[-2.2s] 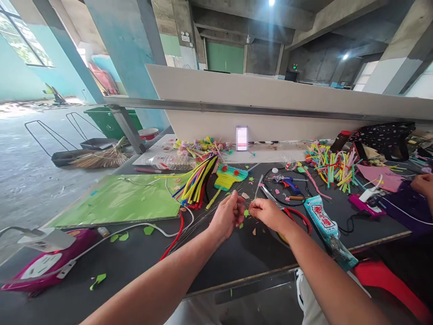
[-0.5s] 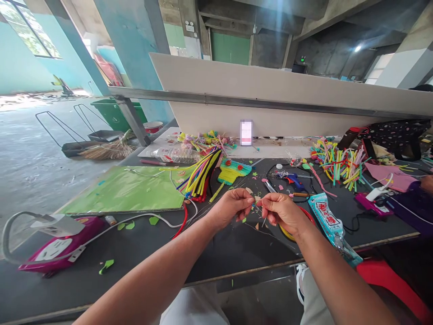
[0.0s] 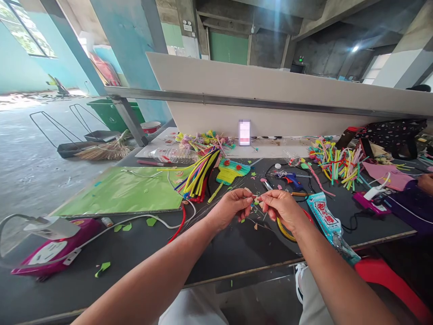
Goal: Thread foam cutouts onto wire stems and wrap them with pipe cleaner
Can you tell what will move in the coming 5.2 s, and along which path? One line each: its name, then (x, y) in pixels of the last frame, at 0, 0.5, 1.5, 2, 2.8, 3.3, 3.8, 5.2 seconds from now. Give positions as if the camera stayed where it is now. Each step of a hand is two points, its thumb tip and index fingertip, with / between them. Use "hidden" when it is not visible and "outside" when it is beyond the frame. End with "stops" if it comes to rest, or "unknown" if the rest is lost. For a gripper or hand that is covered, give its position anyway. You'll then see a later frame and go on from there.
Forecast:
left hand: (254, 199)/(255, 200) (253, 198)/(254, 201) (247, 191)/(246, 195) (250, 195)/(246, 199) (250, 195)/(251, 199) (248, 194)/(252, 200) (248, 194)/(251, 200) (246, 191)/(249, 198)
right hand: (262, 196)/(260, 202) (261, 195)/(260, 202) (249, 214)/(246, 224) (266, 195)/(257, 200) (265, 194)/(258, 199) (265, 194)/(259, 197) (264, 194)/(260, 197) (266, 190)/(258, 190)

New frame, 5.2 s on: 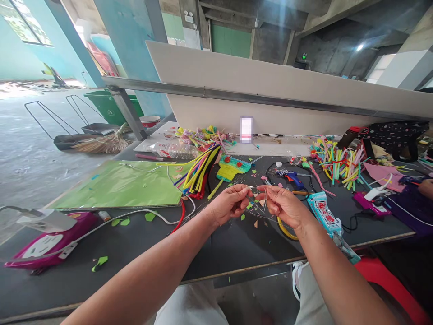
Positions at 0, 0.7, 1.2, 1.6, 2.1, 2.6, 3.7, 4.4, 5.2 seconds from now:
thin metal wire stems: (257, 194) (251, 198) (250, 193) (250, 192) (249, 192) (247, 191) (260, 201) (258, 196) (259, 198)
left hand: (247, 189)/(250, 196) (246, 188)/(248, 195) (243, 185)/(246, 191) (242, 185)/(244, 191) (242, 185)/(244, 191) (240, 184)/(242, 189) (253, 193)/(256, 192) stops
right hand: (268, 188)/(260, 188) (257, 211)/(256, 213) (259, 207)/(258, 213) (258, 204)/(257, 210) (258, 201)/(257, 206) (256, 199)/(255, 206) (266, 190)/(264, 198) (272, 187)/(267, 193) (273, 186)/(267, 192)

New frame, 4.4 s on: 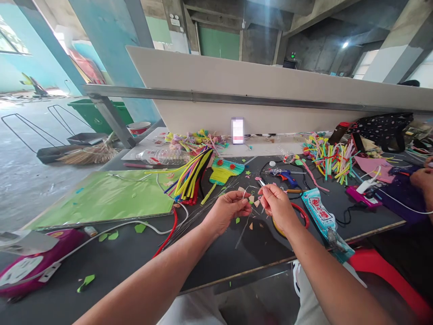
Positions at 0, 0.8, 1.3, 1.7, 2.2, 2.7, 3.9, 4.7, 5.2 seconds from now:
left hand: (248, 200)/(250, 196) (246, 198)/(247, 196) (247, 198)/(247, 196) (248, 201)/(250, 198) (243, 194)/(245, 203) (239, 192)/(244, 198) (238, 192)/(244, 192) (247, 201)/(248, 200) (241, 194)/(244, 199)
right hand: (264, 188)/(260, 194) (264, 187)/(259, 194) (265, 188)/(261, 193) (265, 189)/(260, 188) (252, 199)/(250, 201) (254, 196)/(251, 197) (255, 195)/(252, 195) (261, 189)/(257, 189) (259, 191)/(254, 190)

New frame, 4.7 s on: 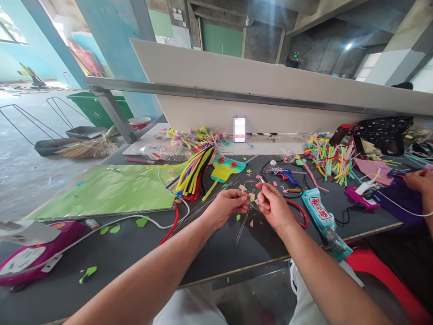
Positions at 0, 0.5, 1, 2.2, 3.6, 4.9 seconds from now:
thin metal wire stems: (250, 201) (251, 203) (248, 198) (247, 196) (250, 192) (251, 202)
left hand: (249, 198)/(249, 198) (243, 191)/(246, 196) (247, 197)/(244, 201) (234, 186)/(236, 187) (234, 186)/(233, 191) (242, 193)/(235, 192)
right hand: (263, 187)/(259, 186) (261, 188)/(256, 188) (244, 205)/(248, 203) (271, 189)/(274, 190) (266, 190)/(269, 192) (256, 193)/(259, 195)

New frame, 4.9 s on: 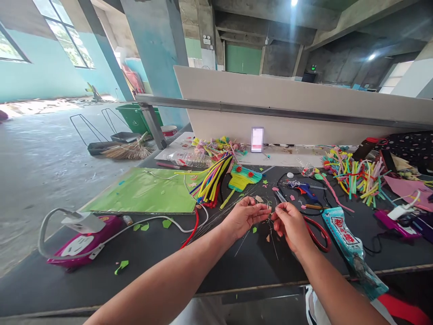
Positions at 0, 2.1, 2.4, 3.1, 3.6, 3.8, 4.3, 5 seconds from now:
thin metal wire stems: (270, 215) (247, 214) (247, 214) (260, 206) (264, 204) stops
left hand: (261, 205)/(254, 204) (260, 203)/(258, 202) (260, 203)/(257, 202) (260, 202)/(255, 200) (254, 195)/(259, 198) (251, 194)/(256, 197) (256, 197)/(262, 198) (266, 205)/(261, 210)
right hand: (276, 207)/(278, 209) (243, 164)/(245, 163) (248, 160)/(248, 156) (266, 201)/(260, 191) (274, 200)/(269, 200) (277, 199)/(271, 200) (272, 199)/(269, 203) (268, 202)/(266, 210)

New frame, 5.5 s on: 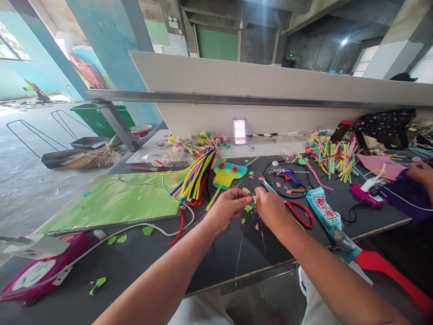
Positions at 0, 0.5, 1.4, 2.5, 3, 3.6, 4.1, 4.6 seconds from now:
thin metal wire stems: (252, 199) (246, 195) (251, 202) (248, 198) (247, 199) (251, 198) (250, 200) (243, 204)
left hand: (252, 198)/(247, 200) (245, 192)/(240, 196) (253, 201)/(249, 205) (243, 194)/(243, 193) (245, 196)/(246, 193) (249, 198)/(251, 199) (249, 197)/(246, 200) (239, 189)/(237, 191)

